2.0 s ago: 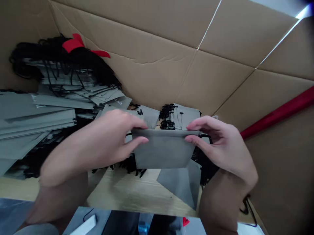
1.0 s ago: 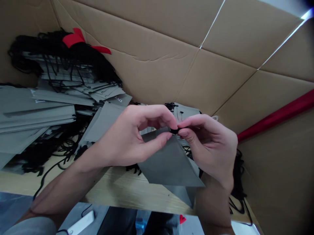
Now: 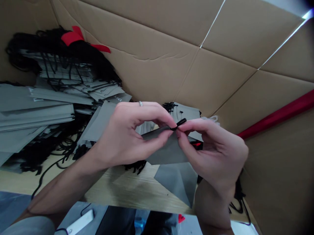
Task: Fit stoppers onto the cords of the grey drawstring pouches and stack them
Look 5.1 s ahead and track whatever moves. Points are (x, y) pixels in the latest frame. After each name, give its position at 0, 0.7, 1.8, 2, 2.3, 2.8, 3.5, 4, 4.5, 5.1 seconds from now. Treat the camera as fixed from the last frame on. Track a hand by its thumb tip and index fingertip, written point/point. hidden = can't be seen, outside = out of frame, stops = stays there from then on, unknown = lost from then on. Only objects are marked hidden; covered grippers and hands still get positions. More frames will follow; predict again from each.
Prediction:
grey INTEX drawstring pouch: (166, 149) (162, 156) (163, 153) (165, 155) (163, 155) (164, 168) (169, 168) (163, 181) (169, 164) (162, 169)
left hand: (171, 129)/(176, 132) (172, 130)/(174, 128) (171, 131)/(176, 136) (169, 135)/(177, 143) (166, 136)/(170, 141) (164, 138)/(169, 141) unknown
right hand: (180, 133)/(177, 132) (181, 127)/(187, 127) (178, 135)/(174, 134) (179, 136)/(175, 136) (178, 136)/(173, 138) (174, 140)/(172, 138) (180, 139)/(173, 144) (176, 146)/(176, 146) (180, 140)/(176, 146) (188, 139)/(197, 123)

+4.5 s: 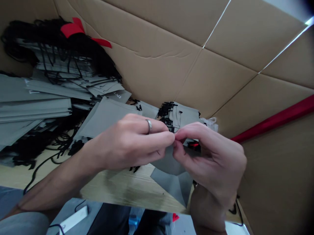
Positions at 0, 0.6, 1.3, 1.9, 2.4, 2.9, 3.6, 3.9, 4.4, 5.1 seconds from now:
grey INTEX drawstring pouch: (166, 162) (159, 167) (132, 175) (135, 166) (128, 174) (128, 172) (128, 179) (128, 177) (127, 174) (126, 180)
left hand: (162, 137)/(162, 149) (172, 135)/(162, 149) (154, 136)/(145, 155) unknown
right hand: (178, 138)/(174, 145) (186, 137)/(197, 121) (174, 147)/(178, 138) (173, 133)/(175, 138) (175, 132)/(181, 136) (158, 154)/(168, 128) (160, 149)/(172, 136) (161, 138)/(176, 140) (160, 142)/(174, 135) (154, 155)/(166, 133)

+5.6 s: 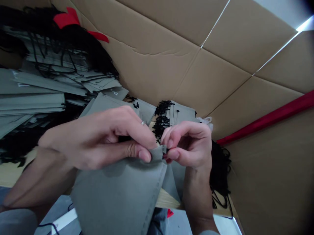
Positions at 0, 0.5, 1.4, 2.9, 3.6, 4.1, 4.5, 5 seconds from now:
grey INTEX drawstring pouch: (120, 191) (121, 185) (128, 156) (147, 155) (159, 150) (158, 147) (159, 155) (154, 155)
left hand: (157, 149)/(141, 166) (152, 139)/(140, 157) (152, 127)/(134, 139) (166, 143)/(161, 136) (172, 128)/(168, 126) (167, 130)/(170, 133) (162, 131)/(159, 137) (161, 136)/(159, 141)
right hand: (164, 169)/(167, 147) (165, 157)/(174, 132) (167, 131)/(171, 126) (159, 144)/(167, 129) (173, 126)/(178, 127) (172, 130)/(172, 130) (171, 132)/(168, 135) (169, 139)/(168, 140)

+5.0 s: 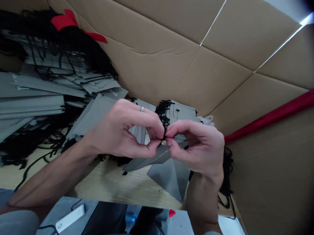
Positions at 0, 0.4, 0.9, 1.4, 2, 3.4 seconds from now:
grey INTEX drawstring pouch: (153, 157) (161, 158) (156, 156) (159, 162) (156, 153) (135, 153)
left hand: (160, 136)/(158, 142) (162, 130)/(157, 140) (160, 133)/(157, 139) (164, 128)/(164, 132) (158, 130)/(159, 133) (152, 128)/(154, 144)
right hand: (168, 139)/(167, 141) (172, 131)/(169, 133) (172, 129)/(167, 137) (174, 127)/(171, 131) (172, 127)/(166, 133) (165, 140)/(168, 138)

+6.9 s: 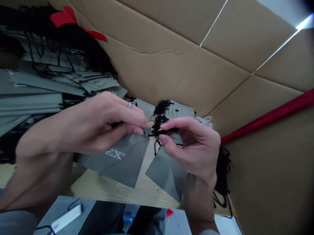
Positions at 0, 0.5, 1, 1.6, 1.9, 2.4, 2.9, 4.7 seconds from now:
grey INTEX drawstring pouch: (118, 153) (115, 150) (114, 151) (109, 161) (114, 163) (122, 153) (122, 159) (133, 173)
right hand: (159, 137)/(161, 130) (165, 135)/(168, 133) (155, 149)/(164, 123) (150, 146)/(156, 144) (152, 155)/(161, 147) (165, 133)/(168, 127) (165, 133)/(165, 136) (166, 135)/(164, 137)

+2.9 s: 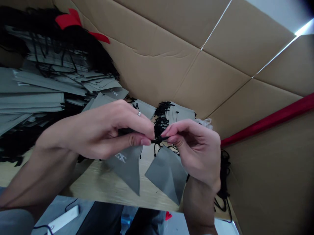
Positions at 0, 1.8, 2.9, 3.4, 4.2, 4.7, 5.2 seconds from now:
grey INTEX drawstring pouch: (124, 159) (133, 174) (141, 154) (138, 163) (154, 158) (150, 138) (153, 107)
left hand: (150, 137)/(135, 150) (162, 129)/(165, 136) (153, 123)/(141, 133) (153, 123)/(138, 133) (163, 140)/(156, 140) (154, 126)/(141, 134) (139, 91)/(138, 87)
right hand: (166, 134)/(166, 138) (167, 136)/(165, 138) (165, 136)/(170, 127) (169, 129)/(170, 130) (176, 121)/(183, 120) (169, 135)/(181, 108) (178, 112)/(223, 85)

